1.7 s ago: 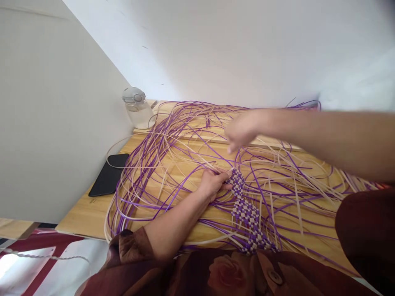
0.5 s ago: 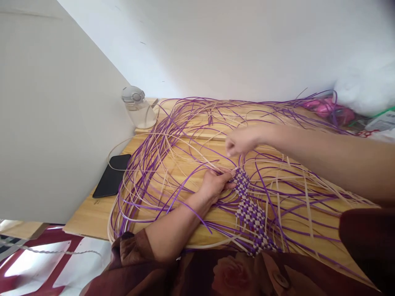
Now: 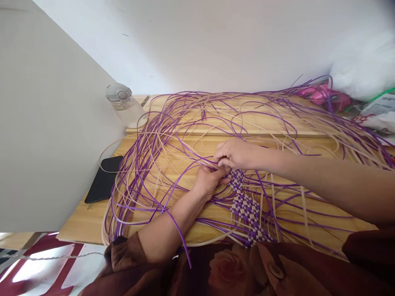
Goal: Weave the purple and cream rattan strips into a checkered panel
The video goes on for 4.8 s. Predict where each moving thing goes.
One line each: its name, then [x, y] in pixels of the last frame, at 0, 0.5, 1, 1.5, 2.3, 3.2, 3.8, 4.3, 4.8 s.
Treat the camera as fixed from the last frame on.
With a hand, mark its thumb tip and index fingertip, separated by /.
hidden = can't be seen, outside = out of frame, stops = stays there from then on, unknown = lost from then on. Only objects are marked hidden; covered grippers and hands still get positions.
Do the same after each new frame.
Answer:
long cream rattan strip: hidden hidden hidden [223, 172] [220, 184] [226, 178] [235, 163] [252, 146] [235, 159]
left hand: [234, 169]/[228, 167] [232, 168]/[227, 166] [228, 166]/[224, 166] [224, 167]/[225, 169] [223, 167]/[221, 169] [231, 168]/[223, 176] [233, 167]/[231, 168] [233, 166]/[229, 171] [235, 171]/[231, 168]
right hand: [222, 163]/[219, 168] [220, 162]/[219, 167] [213, 158]/[216, 163] [228, 178]/[221, 173] [226, 190]/[220, 186] [228, 181]/[223, 185] [237, 161]/[234, 166] [274, 113]/[271, 122] [242, 157]/[231, 157]

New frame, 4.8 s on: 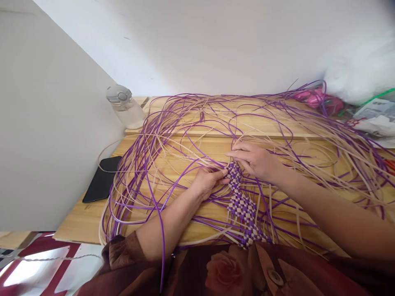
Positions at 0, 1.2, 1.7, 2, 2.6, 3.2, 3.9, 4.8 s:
long cream rattan strip: [232, 160] [224, 167] [227, 162] [220, 168] [228, 163] [243, 155] stops
right hand: [239, 158]/[229, 157] [226, 166]/[223, 166] [227, 159]/[233, 159] [225, 171]/[225, 172] [235, 160]/[237, 160] [237, 165]/[240, 168] [232, 168]/[234, 171] [236, 174]/[236, 181]

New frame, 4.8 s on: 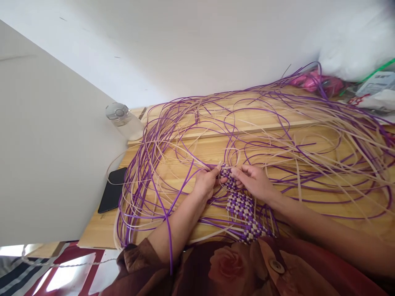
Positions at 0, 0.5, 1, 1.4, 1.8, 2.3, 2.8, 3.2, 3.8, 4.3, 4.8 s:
long cream rattan strip: [233, 151] [228, 164] [222, 159] [228, 161] [222, 169] [245, 165] [247, 164] [229, 168] [223, 161] stops
right hand: [230, 172]/[232, 178] [232, 167]/[230, 169] [226, 155]/[226, 156] [237, 170]/[232, 168] [231, 177]/[230, 180] [256, 167]/[262, 170] unknown

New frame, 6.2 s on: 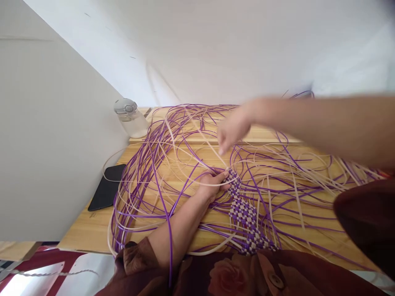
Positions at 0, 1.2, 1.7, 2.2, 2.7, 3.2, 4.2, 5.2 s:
long cream rattan strip: [201, 134] [210, 162] [223, 174] [224, 178] [223, 181] [223, 180] [232, 158] [230, 165]
left hand: [232, 172]/[228, 173] [225, 169]/[224, 168] [227, 168]/[226, 173] [226, 167]/[223, 173] [230, 169]/[227, 172] [227, 167]/[224, 175] [225, 164]/[223, 169] [236, 171]/[234, 170]
right hand: [211, 128]/[221, 139] [211, 157]/[214, 159] [229, 182]/[222, 179] [224, 187]/[223, 188] [228, 187]/[221, 185] [225, 189]/[222, 196] [236, 153]/[234, 156] [228, 164]/[225, 162]

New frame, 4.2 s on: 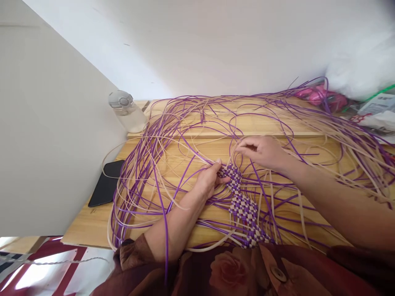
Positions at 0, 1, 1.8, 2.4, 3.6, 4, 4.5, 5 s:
long cream rattan strip: [233, 153] [231, 161] hidden hidden hidden hidden hidden hidden
long purple rattan strip: hidden [202, 159] [210, 163] [212, 157] [244, 157] [245, 157] [246, 158] [241, 163]
left hand: [225, 159]/[223, 165] [237, 168]/[235, 166] [230, 169]/[229, 172] [235, 168]/[229, 169] [232, 166]/[228, 167] stops
right hand: [237, 148]/[235, 152] [228, 160]/[225, 157] [223, 162]/[224, 164] [223, 167]/[226, 168] [236, 166]/[233, 160] [230, 165]/[235, 169] [232, 171]/[237, 177] [238, 184]/[228, 180]

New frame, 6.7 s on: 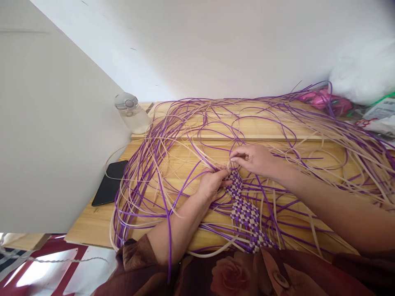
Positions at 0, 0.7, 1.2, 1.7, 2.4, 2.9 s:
long purple rattan strip: [236, 164] [238, 166] [239, 168] [235, 173] [233, 164] [233, 164]

